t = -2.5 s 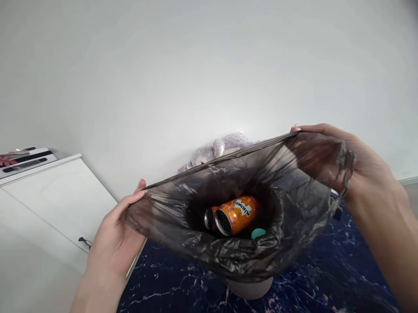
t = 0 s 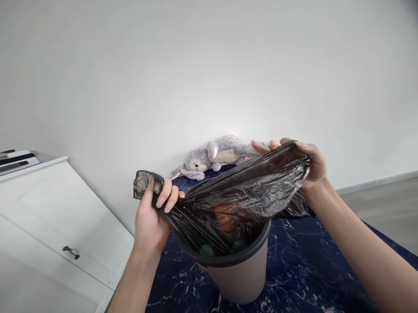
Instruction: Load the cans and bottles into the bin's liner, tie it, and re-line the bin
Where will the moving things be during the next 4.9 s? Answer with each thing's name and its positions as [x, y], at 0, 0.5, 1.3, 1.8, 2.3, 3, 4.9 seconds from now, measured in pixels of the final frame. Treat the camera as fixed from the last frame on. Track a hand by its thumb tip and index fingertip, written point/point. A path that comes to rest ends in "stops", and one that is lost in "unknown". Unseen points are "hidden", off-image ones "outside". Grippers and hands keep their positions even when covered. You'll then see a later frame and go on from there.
black trash bag with cans: [229, 209] [226, 214] [225, 214] [221, 216] [215, 218] [216, 221] [229, 234]
left hand: [158, 176]/[158, 202] [179, 163]/[175, 193] [204, 212]/[213, 224] [196, 210]/[206, 216] [194, 207]/[197, 225] unknown
right hand: [288, 140]/[280, 154] [273, 131]/[282, 154] [248, 164]/[226, 158] [237, 183]/[214, 158] [232, 178]/[220, 177] [226, 182]/[224, 178] unknown

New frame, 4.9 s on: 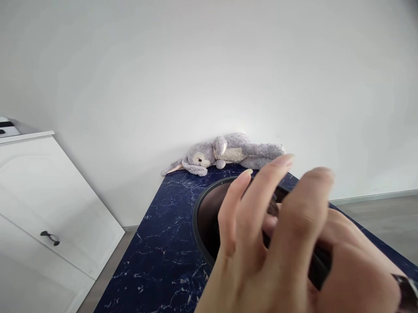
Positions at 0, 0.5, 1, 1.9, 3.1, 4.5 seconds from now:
black trash bag with cans: [317, 263] [281, 226] [279, 250] [264, 238] [253, 231] [251, 243]
left hand: [306, 248]/[293, 203] [284, 256]/[260, 195] [251, 233]/[264, 242] [243, 192]/[254, 221] [200, 168]/[189, 167] [232, 175]/[215, 164]

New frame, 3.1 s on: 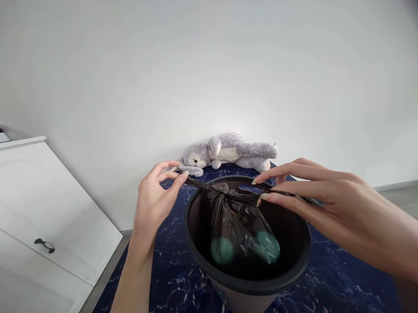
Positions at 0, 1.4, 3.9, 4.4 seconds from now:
black trash bag with cans: [240, 228] [234, 238] outside [372, 244]
brown plastic bin with gray rim: [247, 256] [247, 256] [241, 249] [226, 233]
left hand: [191, 170]/[182, 170] [217, 176]/[201, 166] [203, 204]/[205, 164] [189, 201]/[194, 164]
right hand: [272, 197]/[261, 207] [260, 235]/[250, 244] outside [380, 252]/[360, 230]

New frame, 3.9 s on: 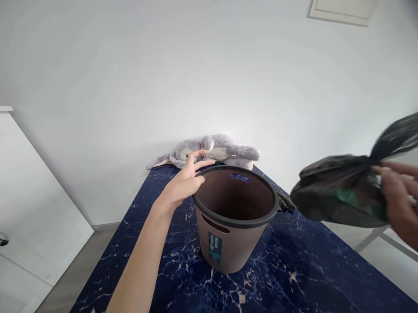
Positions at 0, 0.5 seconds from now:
black trash bag with cans: [343, 190] [317, 215]
brown plastic bin with gray rim: [233, 217] [221, 207]
left hand: [207, 181]/[209, 152] [195, 180]/[200, 151]
right hand: [388, 179]/[371, 171] [321, 219]/[311, 207]

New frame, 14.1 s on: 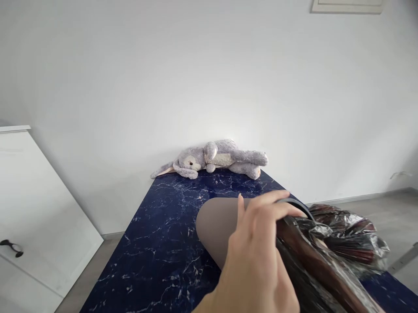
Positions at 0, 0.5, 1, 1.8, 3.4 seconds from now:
brown plastic bin with gray rim: [229, 228] [247, 223] [219, 208] [224, 214] [238, 246]
empty black bin liner: hidden hidden [254, 192] [239, 183] [256, 246]
left hand: [264, 246]/[304, 219] [228, 204]/[247, 178] [197, 185]/[200, 167] [208, 191]/[223, 207] [191, 222]/[189, 191]

